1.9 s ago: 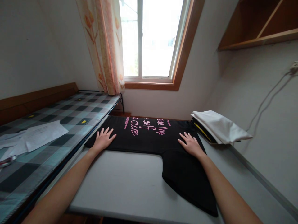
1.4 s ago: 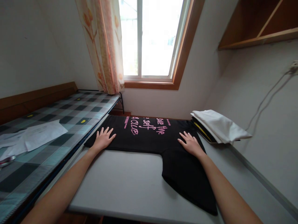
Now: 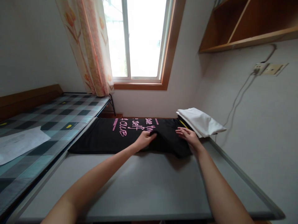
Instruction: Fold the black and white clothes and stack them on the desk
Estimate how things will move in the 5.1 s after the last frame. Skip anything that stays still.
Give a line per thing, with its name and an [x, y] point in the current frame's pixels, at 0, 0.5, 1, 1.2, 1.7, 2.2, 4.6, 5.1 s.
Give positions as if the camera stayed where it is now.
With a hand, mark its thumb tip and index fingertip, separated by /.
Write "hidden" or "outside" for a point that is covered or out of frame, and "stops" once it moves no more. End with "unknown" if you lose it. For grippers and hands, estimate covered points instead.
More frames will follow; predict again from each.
left hand: [156, 137]/[155, 142] [149, 138]/[148, 129] [151, 144]/[151, 142] [150, 143]/[150, 141] [150, 144]/[148, 142] [154, 148]/[154, 138] unknown
right hand: [181, 129]/[177, 129] [177, 133]/[176, 133] [177, 134]/[176, 133] [178, 134]/[176, 133] [179, 136]/[177, 134] [154, 143]/[155, 134] [184, 140]/[183, 138] [184, 137]/[184, 138]

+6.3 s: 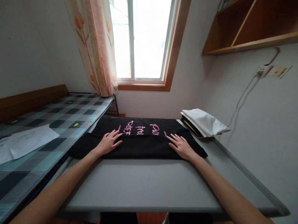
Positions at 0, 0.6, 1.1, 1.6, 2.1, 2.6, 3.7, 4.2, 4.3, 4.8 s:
black T-shirt with pink lettering: [141, 138] [141, 138] [141, 138] [143, 139] [145, 141] [143, 141] [139, 145] [139, 145] [138, 144] [139, 141]
left hand: [121, 141]/[122, 134] [110, 137]/[107, 131] [107, 138]/[106, 134] unknown
right hand: [169, 144]/[167, 137] [176, 144]/[174, 136] [178, 146]/[176, 138] [184, 149]/[181, 140] [184, 149]/[181, 140] [182, 151]/[180, 142] [168, 116]/[170, 117] [166, 117]/[169, 120] [165, 118]/[167, 120] [166, 110]/[166, 108]

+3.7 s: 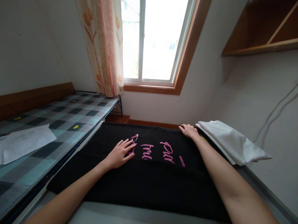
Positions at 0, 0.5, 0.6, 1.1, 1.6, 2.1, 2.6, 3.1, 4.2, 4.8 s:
black T-shirt with pink lettering: [142, 163] [142, 161] [142, 161] [143, 160] [146, 163] [146, 164] [144, 163] [146, 164] [146, 161] [147, 170]
left hand: [134, 155]/[137, 145] [134, 154]/[137, 144] [134, 154]/[137, 144] [133, 154]/[137, 144] [135, 148]/[136, 144] [159, 132]/[159, 128] [158, 128]/[158, 125] [158, 128]/[157, 127] [105, 121]/[107, 121] [77, 159]/[84, 157]
right hand: [179, 127]/[181, 127] [175, 127]/[179, 130] [175, 127]/[177, 130] [177, 119]/[176, 116] [193, 151]/[190, 149] [189, 141]/[189, 136] [189, 134]/[186, 131] [189, 134]/[187, 133] [192, 130]/[190, 131] [218, 169]/[210, 165]

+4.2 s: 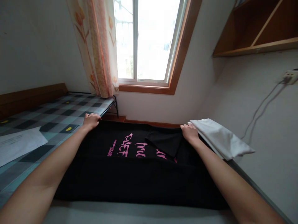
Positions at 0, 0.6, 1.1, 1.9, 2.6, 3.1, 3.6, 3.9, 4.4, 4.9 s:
black T-shirt with pink lettering: [140, 161] [140, 169] [137, 171] [137, 168] [140, 168] [138, 168] [138, 168] [138, 168] [138, 168] [139, 165]
left hand: [98, 122]/[101, 122] [68, 161]/[76, 160] [68, 153]/[73, 151] [83, 145]/[81, 141] [95, 138]/[95, 138] [128, 169]/[133, 154] [109, 166]/[114, 163] [105, 160]/[109, 150] [97, 157]/[98, 146] [96, 157]/[98, 147]
right hand: [184, 128]/[182, 130] [207, 165]/[200, 161] [208, 154]/[203, 150] [208, 168]/[201, 163] [208, 174]/[203, 171] [194, 169]/[183, 159] [209, 172]/[205, 166] [206, 171]/[202, 167] [198, 147]/[202, 143] [197, 144]/[196, 142]

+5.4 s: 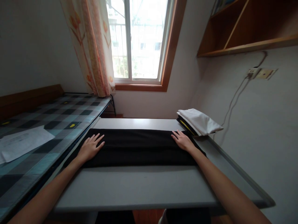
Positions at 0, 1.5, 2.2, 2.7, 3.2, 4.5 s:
black T-shirt with pink lettering: [137, 147] [139, 147] [130, 140] [144, 140] [145, 140] [142, 141]
left hand: [103, 143]/[103, 136] [92, 134]/[88, 130] [91, 121]/[86, 120] [137, 132]/[134, 129] [138, 139]/[136, 140] [118, 125]/[112, 127]
right hand: [172, 136]/[173, 131] [175, 141]/[176, 135] [162, 134]/[163, 130] [162, 134]/[163, 130] [162, 134]/[163, 130] [128, 149]/[127, 142]

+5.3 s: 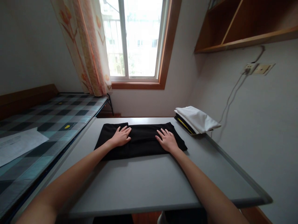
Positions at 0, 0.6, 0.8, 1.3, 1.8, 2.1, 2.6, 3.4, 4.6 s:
black T-shirt with pink lettering: [140, 140] [140, 140] [139, 140] [136, 140] [128, 141] [129, 141] [128, 141] [126, 142] [140, 138]
left hand: [130, 138]/[133, 130] [132, 137]/[134, 130] [132, 137]/[134, 130] [141, 145]/[144, 137] [140, 135]/[139, 128] [141, 137]/[138, 130] [141, 147]/[142, 135] [137, 134]/[136, 129] [140, 143]/[142, 133]
right hand: [156, 137]/[158, 131] [168, 129]/[176, 130] [168, 130]/[176, 132] [164, 125]/[166, 123] [148, 124]/[147, 122] [142, 122]/[142, 121] [139, 119]/[138, 118] [133, 124]/[134, 123] [156, 130]/[157, 129]

